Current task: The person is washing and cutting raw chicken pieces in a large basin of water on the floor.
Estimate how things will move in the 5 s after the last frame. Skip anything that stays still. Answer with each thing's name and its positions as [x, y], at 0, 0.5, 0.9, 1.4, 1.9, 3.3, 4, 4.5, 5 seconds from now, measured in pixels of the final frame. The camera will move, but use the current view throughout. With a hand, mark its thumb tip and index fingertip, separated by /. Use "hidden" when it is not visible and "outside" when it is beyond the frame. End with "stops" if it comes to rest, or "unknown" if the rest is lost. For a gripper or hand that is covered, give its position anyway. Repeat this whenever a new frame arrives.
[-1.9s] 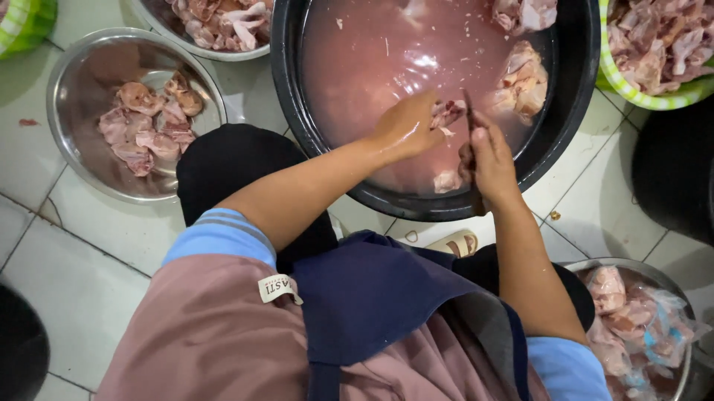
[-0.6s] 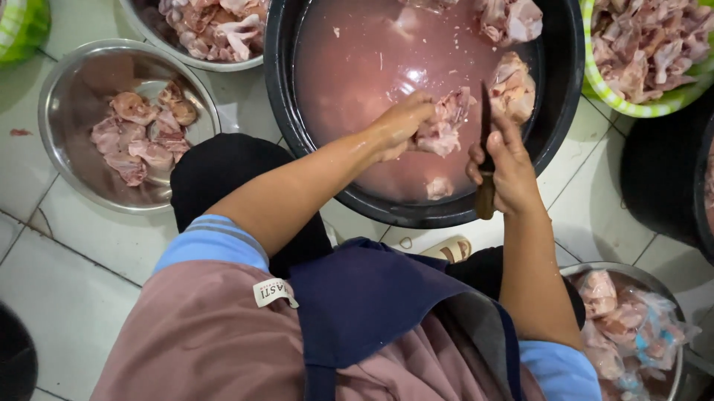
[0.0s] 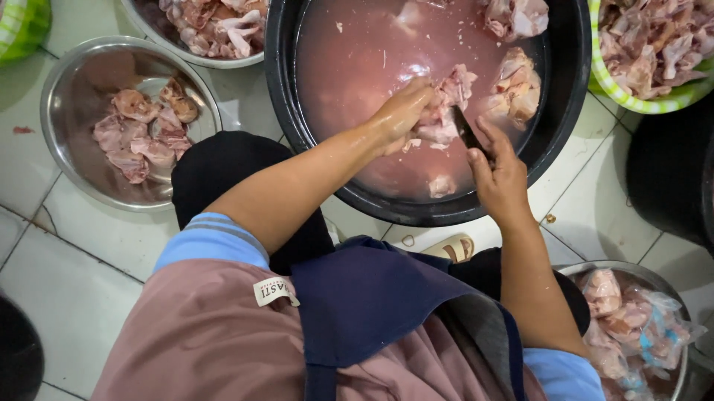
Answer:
knife with dark blade and wooden handle: [475, 147] [486, 140] [487, 142] [487, 150] [488, 166] [582, 196] [593, 182] [530, 159] [467, 148]
raw chicken piece with pale skin: [445, 108] [458, 141] [456, 137] [454, 136] [453, 118] hidden hidden [135, 135] [135, 135]
chunky raw chicken piece: [442, 186] [442, 186] [442, 186] [442, 186] [442, 186] [442, 186] [447, 179] [483, 134] [455, 137]
left hand: [438, 97]/[438, 88] [454, 173]/[453, 114] [447, 158]/[458, 114] [448, 151]/[459, 124] [445, 108]/[453, 130] [161, 62]/[163, 61] [434, 182]/[445, 181] [462, 143]/[458, 93] [437, 132]/[458, 109]
right hand: [475, 149]/[481, 120] [456, 140]/[474, 117] [465, 127]/[471, 127] [478, 126]/[474, 138] [504, 144]/[492, 114] [606, 176]/[588, 162] [600, 162]/[600, 142] [524, 144]/[520, 133] [449, 142]/[458, 131]

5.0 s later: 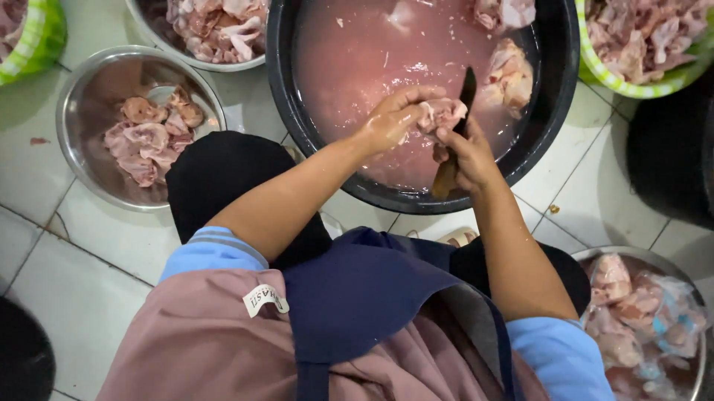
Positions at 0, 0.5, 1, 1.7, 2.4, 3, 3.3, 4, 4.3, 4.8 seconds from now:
knife with dark blade and wooden handle: [457, 134] [465, 119] [493, 126] [487, 135] [484, 130] [474, 127] [510, 111] [472, 148] [487, 146] [489, 146]
chunky raw chicken piece: [442, 115] [440, 104] [445, 97] [456, 104] [449, 99] [441, 97] [452, 105] [445, 106] [448, 105] [476, 118]
left hand: [426, 114]/[445, 91] [441, 115]/[444, 85] [432, 84]/[444, 100] [450, 109]/[455, 76] [446, 103]/[437, 86] [449, 112]/[434, 83] [449, 123]/[442, 85] [441, 129]/[444, 84] [443, 137]/[447, 84] [454, 141]/[470, 113]
right hand: [439, 128]/[449, 118] [441, 126]/[450, 102] [503, 110]/[488, 88] [503, 109]/[488, 117] [497, 112]/[486, 102] [472, 118]/[473, 93] [499, 98]/[504, 74] [468, 139]/[467, 107] [500, 125]/[483, 116] [480, 139]/[488, 135]

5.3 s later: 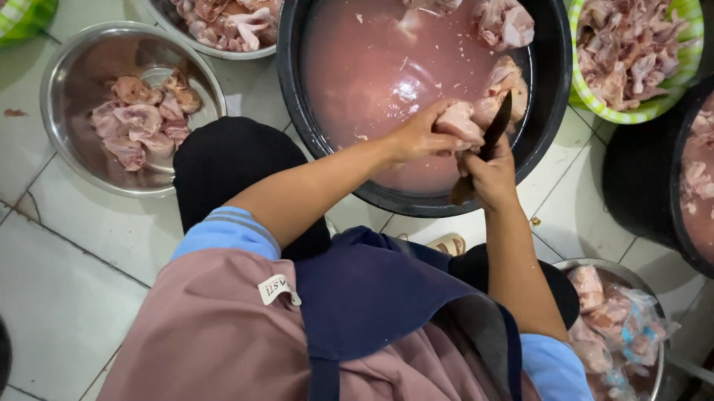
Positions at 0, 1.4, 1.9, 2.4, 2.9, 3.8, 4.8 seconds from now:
knife with dark blade and wooden handle: [485, 148] [578, 170] [572, 144] [555, 130] [417, 173] [448, 166] [447, 170]
chunky raw chicken piece: [461, 124] [127, 151] stops
rounded raw chicken piece with skin: hidden hidden hidden [360, 105] [389, 137] [436, 137] [432, 164]
left hand: [465, 147]/[465, 109] [336, 84]/[333, 77] [333, 115]/[331, 111] [346, 107]/[347, 99] [383, 111]/[382, 103] [415, 173]/[419, 122] [402, 163]/[389, 132]
right hand: [462, 154]/[478, 129] [564, 155]/[587, 135] [550, 140]/[569, 119] [531, 139]/[553, 123] [417, 139]/[406, 152] [423, 164]/[435, 157] [428, 163]/[434, 153]

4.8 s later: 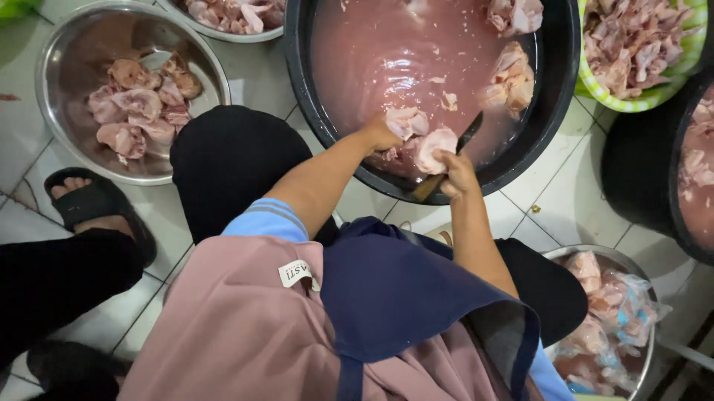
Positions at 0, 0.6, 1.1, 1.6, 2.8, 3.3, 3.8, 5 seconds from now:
knife with dark blade and wooden handle: [451, 156] [487, 158] [488, 145] [455, 163] [450, 149] [490, 150] [470, 151] [465, 151]
rounded raw chicken piece with skin: [435, 150] [469, 139] [429, 125] [427, 101] [425, 120] [417, 103] hidden hidden
large raw chicken piece with loose skin: [402, 128] [386, 144] [389, 146] [394, 149] [394, 149] [394, 149] [394, 149] [414, 137]
left hand: [405, 150]/[392, 118] [408, 146]/[408, 130] [425, 102]/[435, 111] [417, 86]/[432, 81] [429, 124]/[438, 107] [425, 110]/[417, 85] outside [402, 124]/[390, 121]
right hand: [432, 149]/[437, 139] [462, 143]/[485, 133] [483, 123]/[474, 117] [450, 140]/[447, 123] [450, 133]/[446, 110] [508, 123]/[493, 125] [492, 125]/[473, 137] [461, 139]/[462, 140]

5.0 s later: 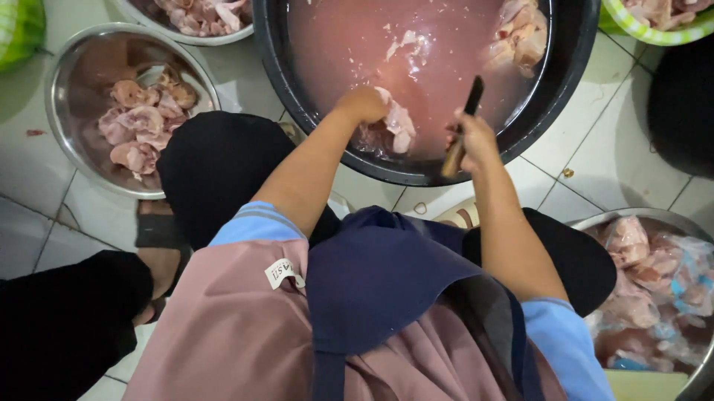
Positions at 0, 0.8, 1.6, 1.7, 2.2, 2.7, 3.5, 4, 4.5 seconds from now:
knife with dark blade and wooden handle: [463, 126] [410, 134] [439, 105] [439, 106] [449, 111] [446, 110] [477, 113] [469, 108] [448, 113]
large raw chicken piece with loose skin: [393, 123] [362, 114] [402, 98] [403, 100] [396, 77] [397, 96] [452, 105] [444, 99] [388, 102]
left hand: [389, 107]/[380, 105] [401, 136]/[399, 123] [405, 74]/[396, 75] [408, 81]/[410, 88] [416, 88]/[381, 43] [417, 115]/[401, 58] [387, 124]/[361, 94] [412, 96]/[426, 114] [399, 93]/[406, 99]
right hand: [456, 113]/[458, 114] [398, 101]/[377, 115] [439, 125]/[434, 102] [439, 129]/[436, 92] [430, 100]/[436, 101] [419, 127]/[432, 84] [461, 111]/[466, 82] [427, 106]/[468, 82] [429, 105]/[433, 94]

